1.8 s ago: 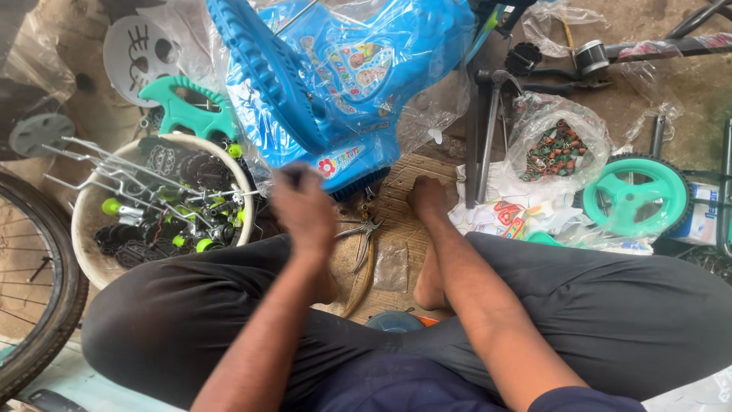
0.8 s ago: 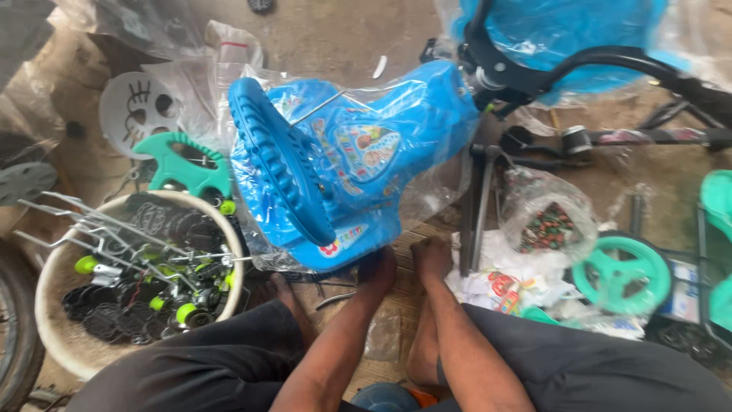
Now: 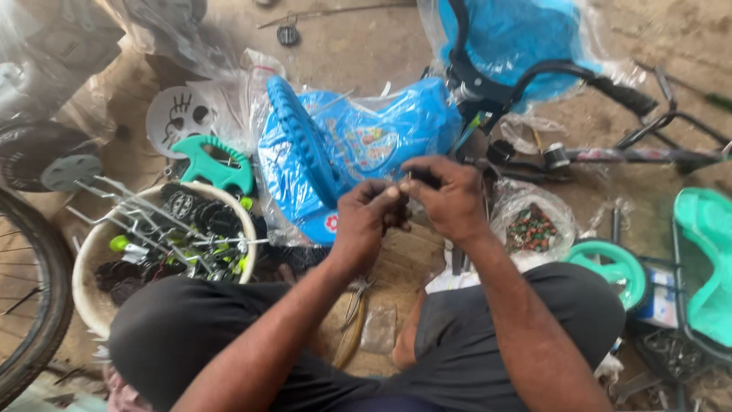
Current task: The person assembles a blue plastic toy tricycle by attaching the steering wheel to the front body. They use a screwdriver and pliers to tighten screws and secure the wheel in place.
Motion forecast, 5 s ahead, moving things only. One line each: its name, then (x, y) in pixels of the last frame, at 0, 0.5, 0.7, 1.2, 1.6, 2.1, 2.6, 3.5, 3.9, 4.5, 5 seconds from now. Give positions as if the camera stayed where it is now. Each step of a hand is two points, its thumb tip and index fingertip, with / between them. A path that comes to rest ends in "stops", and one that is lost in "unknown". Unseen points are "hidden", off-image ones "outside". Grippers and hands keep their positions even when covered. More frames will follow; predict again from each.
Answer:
blue plastic toy tricycle: (366, 143) (366, 143) (366, 143) (366, 143) (366, 143) (366, 143) (366, 143) (366, 143) (361, 144) (356, 136) (348, 145)
thin metal rod: (328, 104) (328, 104) (328, 104) (328, 104) (328, 104) (328, 104) (328, 104) (328, 104) (308, 116) (308, 107) (344, 116)
small metal screw: (404, 180) (394, 181) (399, 174) (391, 181) (393, 177) (412, 174) (411, 164) hidden hidden hidden hidden
left hand: (396, 182)/(401, 185) (390, 182)/(392, 186) (392, 176)/(398, 185) (385, 179)/(393, 183) (392, 180)/(400, 184) (395, 174)/(408, 176) (405, 165)/(412, 169) (237, 138)/(245, 130) (280, 148)/(282, 151) (293, 140)/(282, 154) (293, 143)/(279, 160)
right hand: (408, 183)/(409, 167) (405, 183)/(400, 168) (406, 178)/(404, 163) (398, 181)/(395, 168) (401, 175)/(401, 164) (422, 169)/(423, 158) (419, 169)/(415, 158) (340, 137)/(338, 130) (315, 111)/(309, 117) (322, 104)/(314, 113) (340, 131)/(351, 137)

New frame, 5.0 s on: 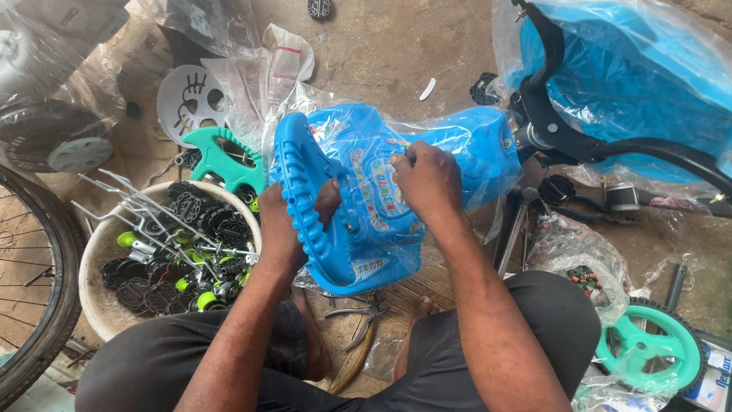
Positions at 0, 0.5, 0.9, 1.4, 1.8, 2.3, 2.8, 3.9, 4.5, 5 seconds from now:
blue plastic toy tricycle: (400, 183) (405, 180) (413, 172) (414, 163) (411, 167) (413, 179) (413, 176) (404, 179) stops
left hand: (334, 185)/(314, 203) (334, 183)/(313, 201) (341, 187)/(321, 200) (343, 187)/(323, 197) (340, 190)/(317, 196) (333, 190)/(313, 197) (343, 193)/(318, 193) stops
right hand: (392, 157)/(404, 164) (369, 157)/(359, 149) (353, 154)/(348, 147) (341, 155)/(342, 148) (334, 157)/(333, 152) (337, 158)/(335, 157) (334, 156)/(332, 155) (335, 152)/(344, 165) (343, 163)/(340, 165) (337, 160)/(339, 164)

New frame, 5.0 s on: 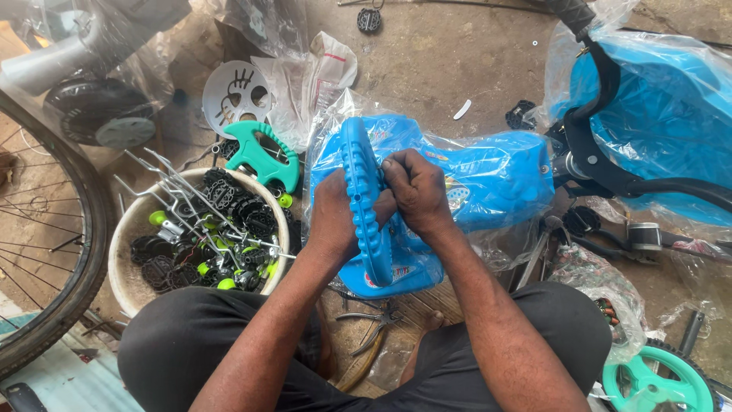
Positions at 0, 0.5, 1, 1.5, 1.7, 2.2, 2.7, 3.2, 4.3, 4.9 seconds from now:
blue plastic toy tricycle: (452, 189) (451, 188) (450, 188) (452, 188) (451, 189) (452, 191) (452, 189) (454, 188) (441, 203) (436, 203)
left hand: (391, 196)/(367, 198) (391, 198)/(371, 197) (391, 196)/(371, 195) (390, 195)/(372, 195) (391, 195)/(372, 195) (392, 195)/(369, 191) (396, 197)/(375, 181) (395, 197)/(369, 185) (399, 187)/(375, 169) (402, 187)/(374, 166)
right hand: (386, 163)/(386, 167) (391, 145)/(390, 179) (384, 156)/(381, 141) (390, 166)/(385, 127) (386, 147)/(380, 131) (390, 157)/(386, 130) (387, 157)/(381, 135) (388, 153)/(380, 132) (434, 282)/(433, 280) (343, 288)/(349, 277)

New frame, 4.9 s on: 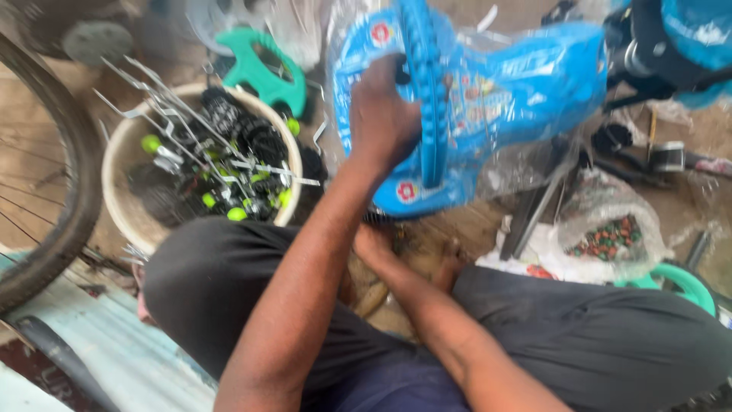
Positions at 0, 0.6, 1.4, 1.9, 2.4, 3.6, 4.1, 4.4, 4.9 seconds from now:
blue plastic toy tricycle: (480, 101) (484, 89) (476, 89) (480, 92) (481, 94) (502, 83) (493, 80) stops
metal pliers: (392, 244) (390, 238) (400, 236) (548, 104) (501, 120) (481, 120) (453, 60) (453, 63) (454, 52)
left hand: (442, 83)/(407, 62) (396, 58)/(399, 53) (414, 63)/(392, 45) (432, 64)/(408, 51) (429, 76)/(408, 65) (435, 72)/(408, 63) (436, 67)/(414, 70) (438, 69)/(420, 74) (431, 77)/(410, 80)
right hand: (349, 228)/(354, 217) (400, 260)/(407, 255) (428, 252)/(426, 247) (516, 100)/(516, 89) (484, 134)/(488, 119) (455, 123)/(466, 64) (451, 106)/(464, 42) (454, 109)/(475, 36) (446, 118)/(457, 31)

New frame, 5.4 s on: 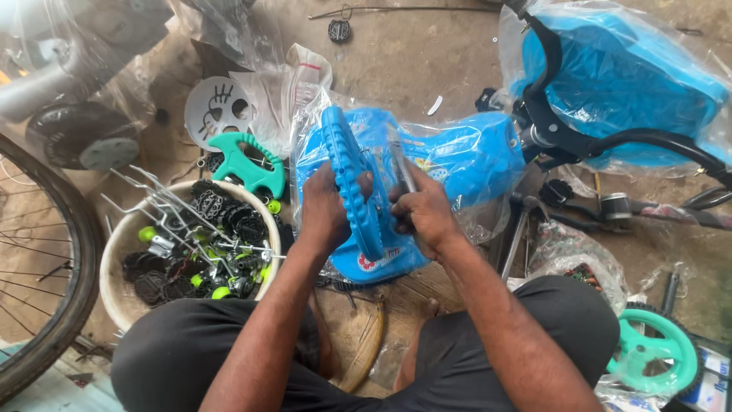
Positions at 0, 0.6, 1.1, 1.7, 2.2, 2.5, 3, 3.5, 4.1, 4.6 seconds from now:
metal pliers: (403, 174) hidden hidden (439, 189) hidden hidden hidden hidden hidden hidden
left hand: (368, 172)/(354, 173) (375, 174)/(353, 169) (375, 174)/(358, 168) (375, 175)/(361, 162) (376, 172)/(355, 149) (374, 172)/(355, 154) (378, 174)/(356, 148) (378, 175)/(361, 159) (377, 172)/(357, 164) (375, 170)/(355, 157)
right hand: (402, 204)/(398, 157) (373, 147)/(373, 150) (371, 147)/(369, 146) (365, 127)/(368, 152) (373, 142)/(368, 144) (372, 143)/(369, 144) (376, 126)/(376, 154) (367, 132)/(371, 151) (375, 138)/(371, 148) (377, 125)/(374, 137)

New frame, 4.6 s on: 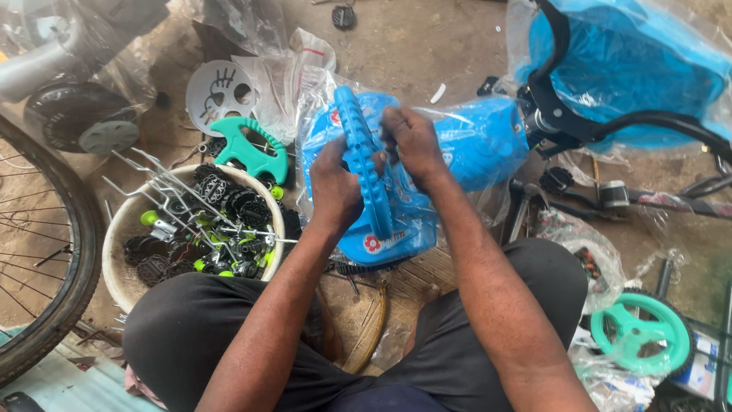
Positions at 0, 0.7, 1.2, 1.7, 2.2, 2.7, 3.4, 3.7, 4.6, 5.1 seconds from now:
blue plastic toy tricycle: (430, 158) (431, 160) (418, 166) (421, 163) (418, 161) (416, 158) (416, 162) (419, 159) (424, 159) (431, 155)
metal pliers: hidden hidden (435, 174) (394, 155) (441, 124) (427, 152) hidden hidden hidden (446, 171)
left hand: (382, 156)/(362, 144) (385, 160)/(365, 148) (381, 156)/(358, 135) (377, 155)/(363, 146) (379, 153)/(367, 142) (340, 152)/(346, 150) (389, 165)/(357, 137) (387, 164)/(356, 134) (384, 159)/(357, 127) (390, 166)/(374, 136)
right hand: (383, 114)/(380, 127) (384, 114)/(376, 112) (437, 202)/(440, 160) (405, 184)/(405, 138) (414, 172)/(413, 146) (432, 177)/(436, 146) (399, 133)/(393, 123) (415, 117)/(408, 112) (385, 125)/(383, 134) (377, 116)/(383, 139)

